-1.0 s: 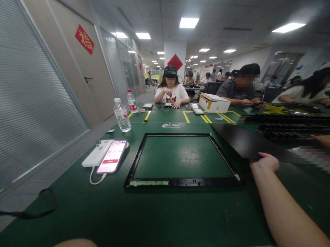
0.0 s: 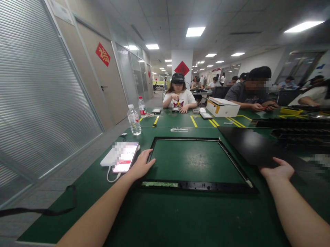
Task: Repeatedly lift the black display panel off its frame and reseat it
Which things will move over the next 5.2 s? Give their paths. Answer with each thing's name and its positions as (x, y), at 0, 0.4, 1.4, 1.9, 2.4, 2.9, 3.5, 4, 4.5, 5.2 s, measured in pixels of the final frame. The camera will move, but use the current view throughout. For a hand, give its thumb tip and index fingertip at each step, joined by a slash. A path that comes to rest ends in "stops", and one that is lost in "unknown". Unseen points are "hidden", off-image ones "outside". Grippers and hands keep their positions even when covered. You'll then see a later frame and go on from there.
black display panel: (259, 148) (258, 148) (255, 144) (230, 140) (204, 149) (183, 148) (183, 149) (186, 152) (186, 152) (188, 155)
left hand: (153, 159)/(153, 150) (153, 162)/(155, 152) (154, 162)/(157, 157) (154, 159)/(156, 155) (147, 148)/(153, 146) (140, 149)/(144, 140) (142, 150)/(142, 145) (150, 153)/(145, 147) (149, 154)/(145, 148) (152, 157)/(147, 150)
right hand: (272, 158)/(276, 155) (266, 159)/(272, 156) (267, 154)/(275, 152) (260, 151)/(262, 147) (248, 150)/(246, 148) (231, 154)/(227, 149) (231, 151)/(228, 146) (233, 150)/(230, 146) (232, 150)/(231, 148) (234, 150)/(233, 149)

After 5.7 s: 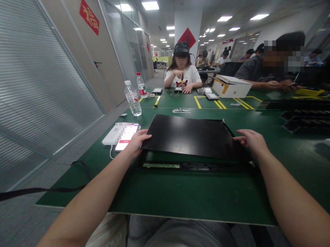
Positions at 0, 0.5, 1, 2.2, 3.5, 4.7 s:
left hand: (153, 137)/(150, 131) (154, 138)/(153, 130) (153, 139)/(152, 131) (155, 140)/(152, 131) (155, 138)/(151, 131) (155, 141)/(152, 140)
right hand: (238, 132)/(236, 132) (238, 132)/(236, 133) (237, 133)/(235, 135) (236, 138)/(235, 138) stops

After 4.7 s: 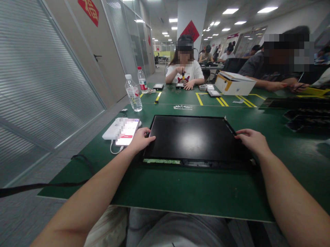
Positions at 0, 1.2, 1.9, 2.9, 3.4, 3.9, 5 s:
left hand: (156, 137)/(153, 135) (155, 138)/(154, 128) (155, 152)/(159, 140) (153, 157)/(160, 145) (156, 145)/(157, 136) (151, 138)/(154, 135) (148, 137)/(152, 136)

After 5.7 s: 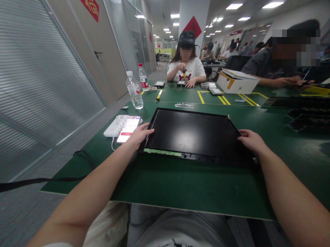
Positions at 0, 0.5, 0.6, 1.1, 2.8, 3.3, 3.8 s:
black display panel: (194, 133) (194, 133) (194, 133) (194, 133) hidden hidden (269, 122)
left hand: (156, 130)/(152, 123) (159, 133)/(153, 123) (159, 134)/(155, 124) (158, 134)/(156, 123) (159, 128)/(159, 122) (164, 142)/(163, 134) (164, 142)/(163, 134)

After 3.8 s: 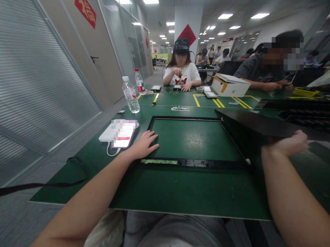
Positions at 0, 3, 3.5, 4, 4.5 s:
black display panel: (260, 123) (257, 126) (251, 122) (217, 122) (194, 129)
left hand: (160, 146)/(159, 137) (159, 145)/(158, 137) (158, 142)/(158, 135) (150, 127)/(150, 125) (144, 128)/(149, 123)
right hand: (292, 131)/(295, 133) (265, 137)/(271, 135) (269, 132)/(276, 132) (257, 129)/(254, 124) unknown

